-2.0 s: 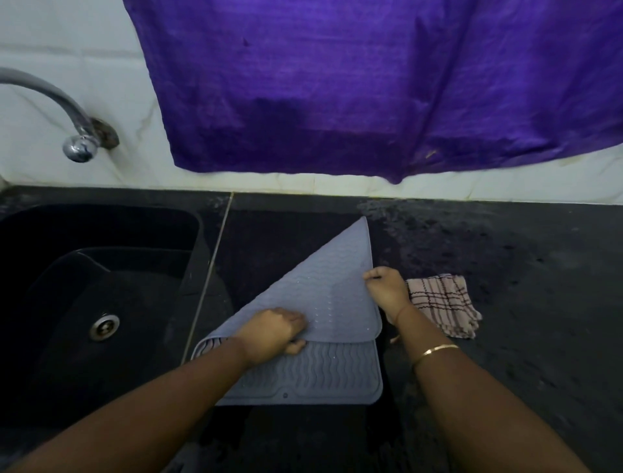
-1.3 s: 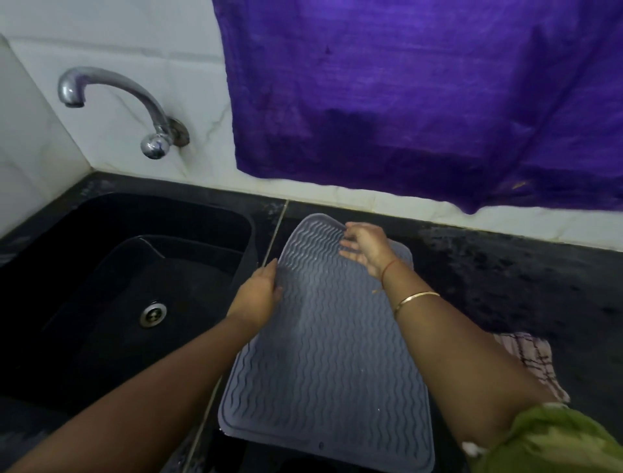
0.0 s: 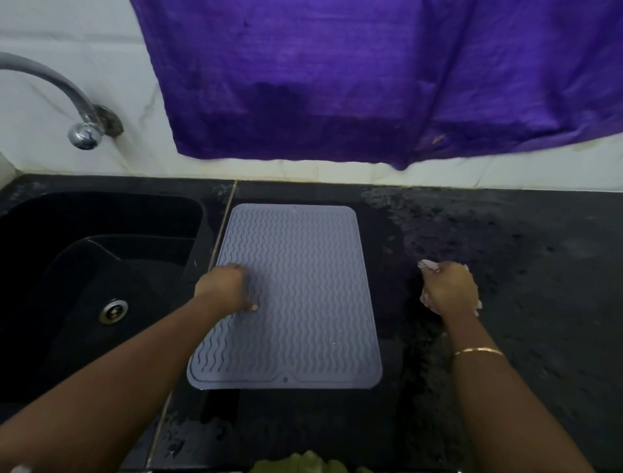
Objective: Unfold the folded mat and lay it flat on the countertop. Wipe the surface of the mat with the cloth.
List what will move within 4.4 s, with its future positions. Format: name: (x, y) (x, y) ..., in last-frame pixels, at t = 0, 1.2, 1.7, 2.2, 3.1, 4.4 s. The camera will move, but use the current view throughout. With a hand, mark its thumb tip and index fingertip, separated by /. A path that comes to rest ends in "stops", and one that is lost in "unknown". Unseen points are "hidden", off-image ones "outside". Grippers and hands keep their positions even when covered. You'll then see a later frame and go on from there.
checkered cloth: (448, 286) (249, 198) (270, 202) (287, 197) (246, 199) (241, 233)
left hand: (257, 305)/(246, 272) (252, 302)/(237, 238) (250, 303)/(236, 240) (253, 304)/(237, 238) (257, 304)/(234, 245) (262, 300)/(223, 250)
right hand: (429, 265)/(432, 279) (237, 212)/(230, 203) (256, 212)/(262, 199) (275, 209)/(280, 195) (246, 214)/(241, 203) (226, 249)/(219, 237)

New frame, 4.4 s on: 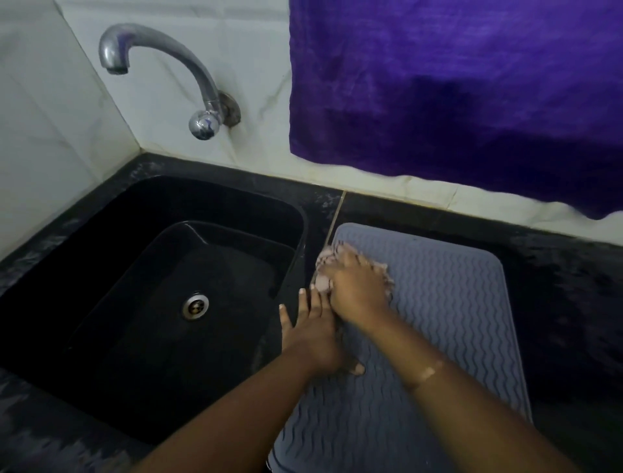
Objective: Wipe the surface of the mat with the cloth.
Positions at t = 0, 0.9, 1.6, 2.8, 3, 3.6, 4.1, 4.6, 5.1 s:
checkered cloth: (350, 269) (366, 261) (355, 299) (359, 290) (328, 363) (309, 390) (325, 356) (339, 346) (340, 357)
left hand: (364, 366)/(324, 283) (349, 375)/(324, 302) (320, 401)/(325, 305) (279, 405)/(230, 330) (279, 407)/(220, 335) (277, 411)/(210, 344) (280, 409)/(220, 336) (281, 416)/(212, 345) (281, 415)/(241, 338)
right hand: (326, 281)/(320, 263) (347, 260)/(341, 241) (336, 314)/(322, 290) (341, 305)/(325, 283) (307, 395)/(289, 363) (300, 430)/(282, 395) (321, 372)/(300, 349) (323, 360)/(314, 330) (320, 378)/(316, 347)

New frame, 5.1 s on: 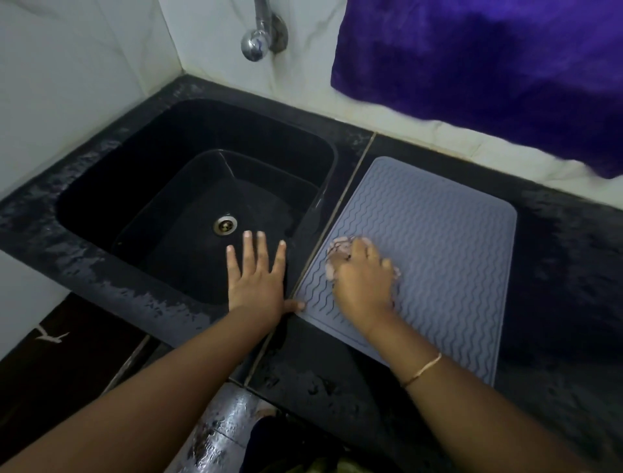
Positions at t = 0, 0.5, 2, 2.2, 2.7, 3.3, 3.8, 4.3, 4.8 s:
checkered cloth: (358, 261) (375, 245) (385, 216) (389, 211) (393, 208) (446, 179) (399, 250) (396, 235) (404, 215)
left hand: (306, 297)/(280, 235) (303, 315)/(332, 251) (320, 287)/(342, 249) (322, 285)/(341, 252) (321, 283)/(341, 256) (319, 281)/(338, 249) (312, 286)/(339, 251) (312, 290)/(337, 250) (301, 303)/(337, 249)
right hand: (340, 275)/(339, 253) (353, 252)/(356, 232) (367, 224)/(370, 203) (374, 212)/(372, 197) (377, 214)/(377, 197) (433, 190)/(443, 174) (383, 263)/(383, 242) (381, 236)/(387, 219) (392, 215)/(390, 200)

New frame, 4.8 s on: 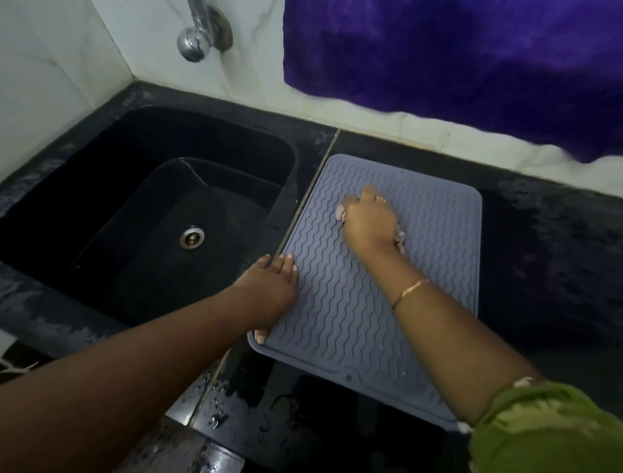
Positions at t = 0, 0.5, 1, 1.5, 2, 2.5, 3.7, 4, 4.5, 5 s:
checkered cloth: (369, 218) (342, 272) (335, 293) (330, 333) (340, 326) (385, 215) (409, 176) (389, 261) (394, 234) (394, 260)
left hand: (257, 325)/(296, 261) (265, 334)/(298, 261) (266, 339)/(298, 261) (268, 341)/(298, 262) (268, 339)/(300, 266) (330, 299)/(349, 223) (335, 291)/(352, 216) stops
right hand: (355, 219)/(354, 203) (332, 276)/(330, 256) (326, 305)/(322, 281) (313, 374)/(313, 337) (316, 366)/(315, 324) (399, 185)/(418, 173) (386, 172)/(389, 155) (354, 274)/(361, 242) (369, 231)/(371, 213) (370, 259)/(368, 239)

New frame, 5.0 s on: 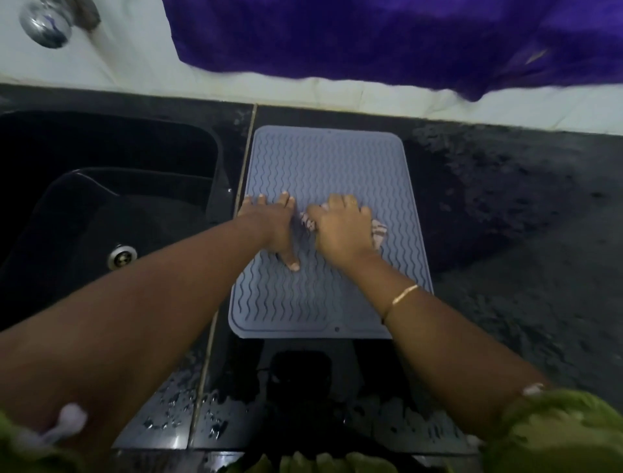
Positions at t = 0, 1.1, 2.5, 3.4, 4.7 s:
checkered cloth: (344, 224) (355, 265) (343, 139) (345, 215) (344, 219)
left hand: (300, 270)/(291, 193) (299, 271)/(292, 192) (317, 252)/(304, 183) stops
right hand: (322, 229)/(314, 211) (330, 271)/(316, 246) (338, 146)/(331, 128) (335, 231)/(331, 201) (340, 223)/(332, 206)

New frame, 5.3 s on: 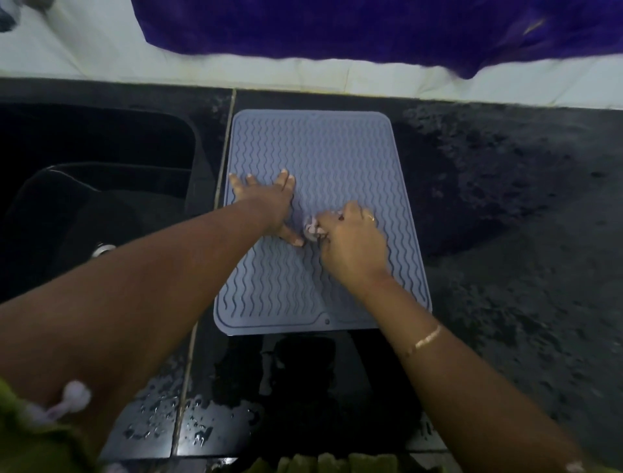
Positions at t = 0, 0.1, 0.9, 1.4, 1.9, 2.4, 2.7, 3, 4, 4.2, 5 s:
checkered cloth: (335, 229) (330, 274) (353, 282) (353, 149) (343, 112) (335, 118) (337, 147) (342, 188) (339, 113) (333, 129) (338, 279)
left hand: (302, 243)/(289, 173) (303, 243)/(290, 173) (304, 245)/(292, 166) (301, 245)/(302, 157) (299, 246)/(305, 155) (299, 247)/(304, 160) (300, 245)/(304, 160) (300, 246)/(304, 162) (300, 242)/(302, 160) (300, 242)/(302, 159) (302, 263)/(304, 186)
right hand: (328, 233)/(322, 213) (321, 281)/(313, 259) (335, 274)/(329, 270) (352, 119)/(384, 101) (329, 122)/(336, 95) (323, 130)/(318, 107) (321, 150)/(315, 134) (328, 210)/(321, 186) (327, 120)/(328, 103) (324, 136)/(318, 122) (325, 304)/(317, 276)

